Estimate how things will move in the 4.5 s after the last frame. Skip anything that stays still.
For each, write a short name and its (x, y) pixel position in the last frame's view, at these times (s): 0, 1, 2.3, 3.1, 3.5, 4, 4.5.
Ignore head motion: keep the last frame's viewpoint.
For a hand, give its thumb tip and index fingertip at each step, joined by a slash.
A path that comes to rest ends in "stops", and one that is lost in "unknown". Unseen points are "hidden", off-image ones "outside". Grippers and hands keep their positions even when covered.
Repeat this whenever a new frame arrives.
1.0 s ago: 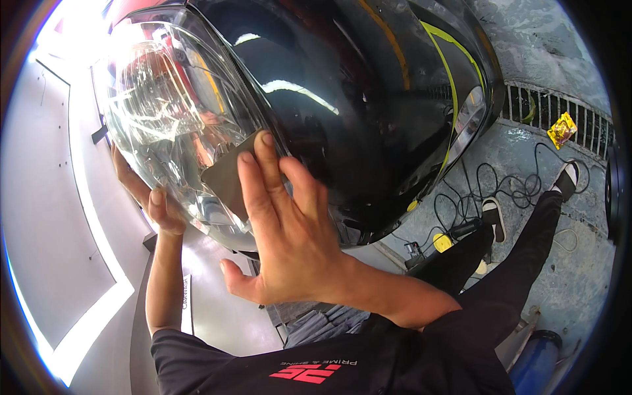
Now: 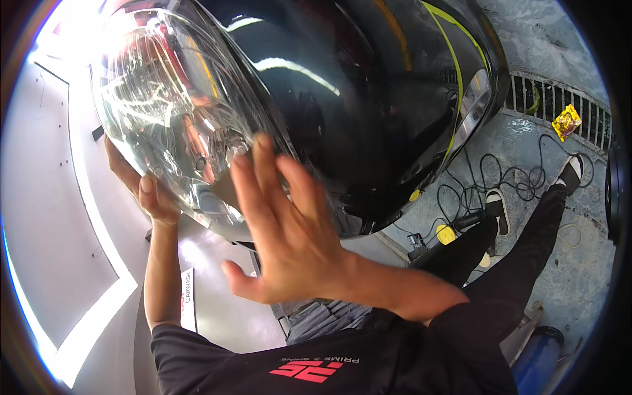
dark gray sandpaper piece: (227, 188) (239, 188) (221, 165) (210, 158) (197, 136) (217, 169) (204, 126)
left hand: (146, 174)/(144, 171) (148, 175)/(143, 167) (151, 186)/(126, 142) (154, 182)/(147, 141) (151, 184)/(138, 137) (146, 182)/(115, 129) (146, 178)/(118, 125)
right hand: (239, 251)/(249, 150) (247, 243)/(255, 159) (226, 235)/(239, 126) (222, 230)/(227, 111) (212, 210)/(220, 90) (225, 237)/(234, 124) (217, 206)/(225, 89)

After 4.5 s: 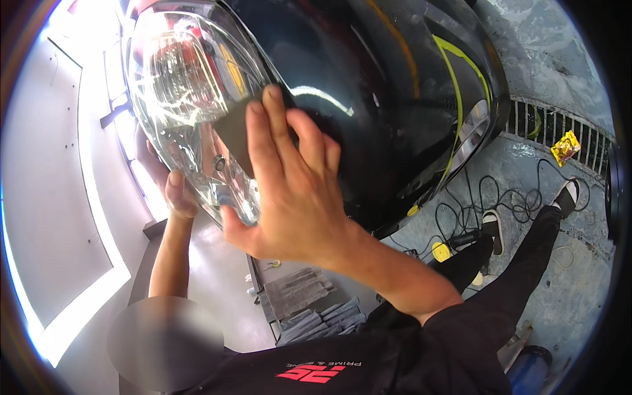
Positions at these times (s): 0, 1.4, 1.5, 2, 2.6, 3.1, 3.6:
dark gray sandpaper piece: (236, 133) (243, 149) (245, 140) (258, 150) (291, 132) (357, 157) (396, 181)
left hand: (173, 173)/(144, 120) (217, 138)/(142, 110) (217, 134)/(140, 107) (210, 138)/(145, 108) (277, 155)/(230, 143) (337, 198)/(322, 177) (347, 181)/(365, 142)
right hand: (239, 205)/(259, 104) (255, 216)/(265, 117) (253, 214)/(263, 114) (288, 141)/(258, 102) (308, 115)/(298, 90) (390, 172)/(367, 121) (361, 141)/(365, 138)

